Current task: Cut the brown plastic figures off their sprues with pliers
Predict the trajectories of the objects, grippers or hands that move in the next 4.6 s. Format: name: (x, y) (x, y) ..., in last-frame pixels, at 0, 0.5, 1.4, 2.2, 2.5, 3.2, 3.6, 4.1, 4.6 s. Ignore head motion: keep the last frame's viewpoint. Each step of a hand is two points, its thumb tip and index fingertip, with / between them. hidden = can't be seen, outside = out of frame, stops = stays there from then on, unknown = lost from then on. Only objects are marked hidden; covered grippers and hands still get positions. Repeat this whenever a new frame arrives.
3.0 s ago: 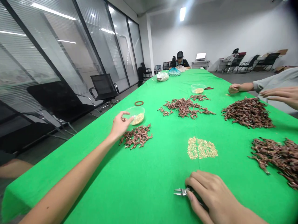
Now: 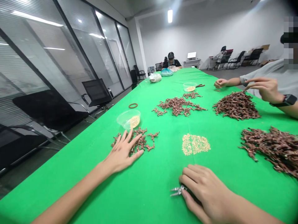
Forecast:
small black-handled pliers: (182, 190) (182, 190) (182, 189) (183, 191) (182, 190) (186, 180) (191, 163) (189, 166) (194, 159)
brown plastic figure: hidden hidden hidden hidden (167, 161) (164, 159) (161, 159) (165, 155) (168, 151)
small pile of brown plastic figures: (136, 141) (134, 141) (129, 141) stops
left hand: (141, 153)/(142, 135) (136, 152)/(132, 133) (150, 144)/(151, 144) (181, 163)/(188, 156) (178, 161)/(179, 161) (175, 161)/(176, 160) (174, 159)/(176, 157) (174, 165)/(179, 161) (172, 156)/(175, 148)
right hand: (185, 191)/(186, 194) (185, 191)/(185, 194) (184, 193)/(187, 193) (185, 193)/(187, 191) (186, 189)/(189, 191) (190, 179)/(191, 184) (192, 160)/(193, 170) (191, 164)/(193, 173) (195, 155)/(196, 167)

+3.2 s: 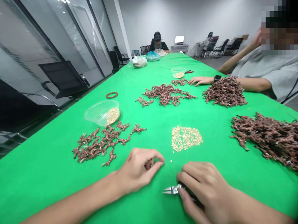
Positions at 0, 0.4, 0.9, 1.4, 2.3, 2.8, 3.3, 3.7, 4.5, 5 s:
small black-handled pliers: (178, 189) (184, 167) (181, 171) (186, 161) (189, 162) (184, 163) (184, 164) (183, 164) (184, 167) (185, 167)
brown plastic figure: (149, 164) (145, 167) (150, 161) (154, 155) (161, 161) (158, 151) (158, 154) (158, 156) (148, 166) (150, 178)
left hand: (163, 165)/(164, 163) (162, 165)/(164, 162) (163, 172)/(168, 168) (159, 162)/(163, 150) (165, 164)/(167, 158) (162, 153)/(161, 150) (164, 156)/(162, 156) (166, 157)/(163, 158) (169, 173)/(168, 164) (165, 175)/(168, 172)
right hand: (183, 189)/(184, 194) (185, 165)/(186, 176) (183, 169)/(186, 180) (188, 157)/(189, 170) (190, 158)/(189, 170) (186, 161)/(184, 163) (186, 161)/(184, 161) (184, 161)/(189, 168) (185, 161)/(196, 176) (185, 162)/(188, 178)

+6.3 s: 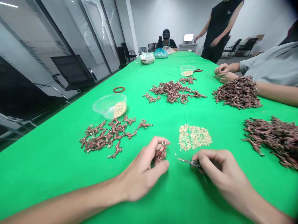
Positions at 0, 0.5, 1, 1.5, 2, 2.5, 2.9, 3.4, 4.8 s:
small black-handled pliers: (195, 164) (198, 162) (198, 164) (197, 165) (197, 165) (195, 171) (194, 176) (195, 166) (193, 173)
brown plastic figure: (162, 152) (172, 152) (179, 159) (179, 161) (175, 156) (152, 179) (158, 181) (162, 155) (170, 164)
left hand: (171, 160)/(172, 148) (176, 160)/(185, 157) (177, 165)/(185, 158) (179, 169)/(187, 160) (174, 162)/(179, 159) (177, 180)/(180, 163) (174, 175)/(182, 173) (170, 163)/(172, 157) (182, 180)/(180, 167)
right hand: (196, 157)/(195, 173) (200, 153)/(195, 167) (202, 159)/(197, 169) (200, 159)/(195, 170) (200, 158)/(196, 170) (196, 161)/(193, 179) (195, 166)/(195, 186) (198, 160)/(196, 177) (195, 165)/(193, 179)

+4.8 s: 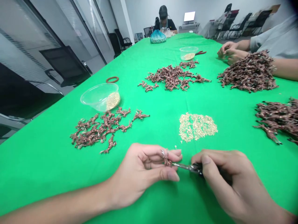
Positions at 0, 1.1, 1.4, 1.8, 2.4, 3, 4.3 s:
small black-handled pliers: (195, 169) (193, 171) (193, 172) (192, 171) (197, 161) (193, 169) (193, 172)
brown plastic figure: (167, 160) (167, 163) (168, 167) (167, 164) (166, 161) (167, 163) (166, 166)
left hand: (182, 180)/(179, 164) (183, 182)/(183, 172) (184, 183)/(185, 178) (183, 183)/(185, 175) (183, 183)/(179, 171) (182, 183)/(177, 169) (184, 186)/(175, 176)
right hand: (197, 160)/(195, 176) (195, 163)/(201, 185) (194, 164)/(200, 185) (192, 166)/(202, 186) (199, 159)/(195, 163) (199, 164)/(192, 166) (201, 167)/(194, 172)

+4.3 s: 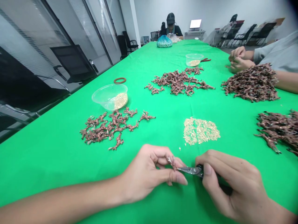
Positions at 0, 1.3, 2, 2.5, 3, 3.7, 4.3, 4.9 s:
small black-handled pliers: (198, 171) (195, 154) (193, 154) (198, 149) (200, 149) (198, 164) (196, 167) (195, 170)
brown plastic figure: (173, 164) (163, 154) (157, 155) hidden hidden hidden hidden hidden
left hand: (190, 182)/(181, 174) (181, 158)/(166, 151) (173, 155)/(175, 150) (176, 161)/(179, 150) (175, 167)/(179, 156) (174, 160)/(177, 157) (176, 168)/(180, 163) (179, 174)/(182, 166)
right hand: (205, 168)/(199, 171) (196, 154)/(195, 152) (194, 153)/(195, 154) (200, 146)/(200, 153) (201, 147)/(203, 157) (201, 160)/(199, 170) (199, 165)/(195, 171) (197, 162)/(202, 181)

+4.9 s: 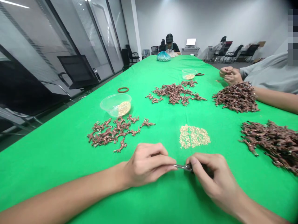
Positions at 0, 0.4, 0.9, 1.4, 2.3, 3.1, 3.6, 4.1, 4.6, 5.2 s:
small black-handled pliers: (188, 168) (189, 169) (190, 167) (189, 167) (190, 169) (190, 169) (192, 168) (194, 161) (194, 158) (193, 159)
brown plastic figure: hidden hidden hidden hidden hidden (158, 167) (159, 164) (173, 150) (175, 150) (174, 153)
left hand: (175, 169)/(177, 163) (174, 171)/(180, 165) (177, 174)/(178, 162) (175, 166)/(176, 162) (175, 170)/(180, 166) (175, 170)/(180, 166) (174, 170)/(180, 161) (180, 160)/(178, 149) (180, 160)/(175, 154) (179, 163)/(175, 157)
right hand: (189, 161)/(194, 178) (189, 159)/(194, 180) (192, 157)/(191, 177) (191, 157)/(191, 176) (190, 159)/(190, 178) (191, 158)/(190, 178) (193, 157)/(194, 178) (196, 153)/(194, 168) (196, 152)/(195, 168) (195, 153)/(196, 170)

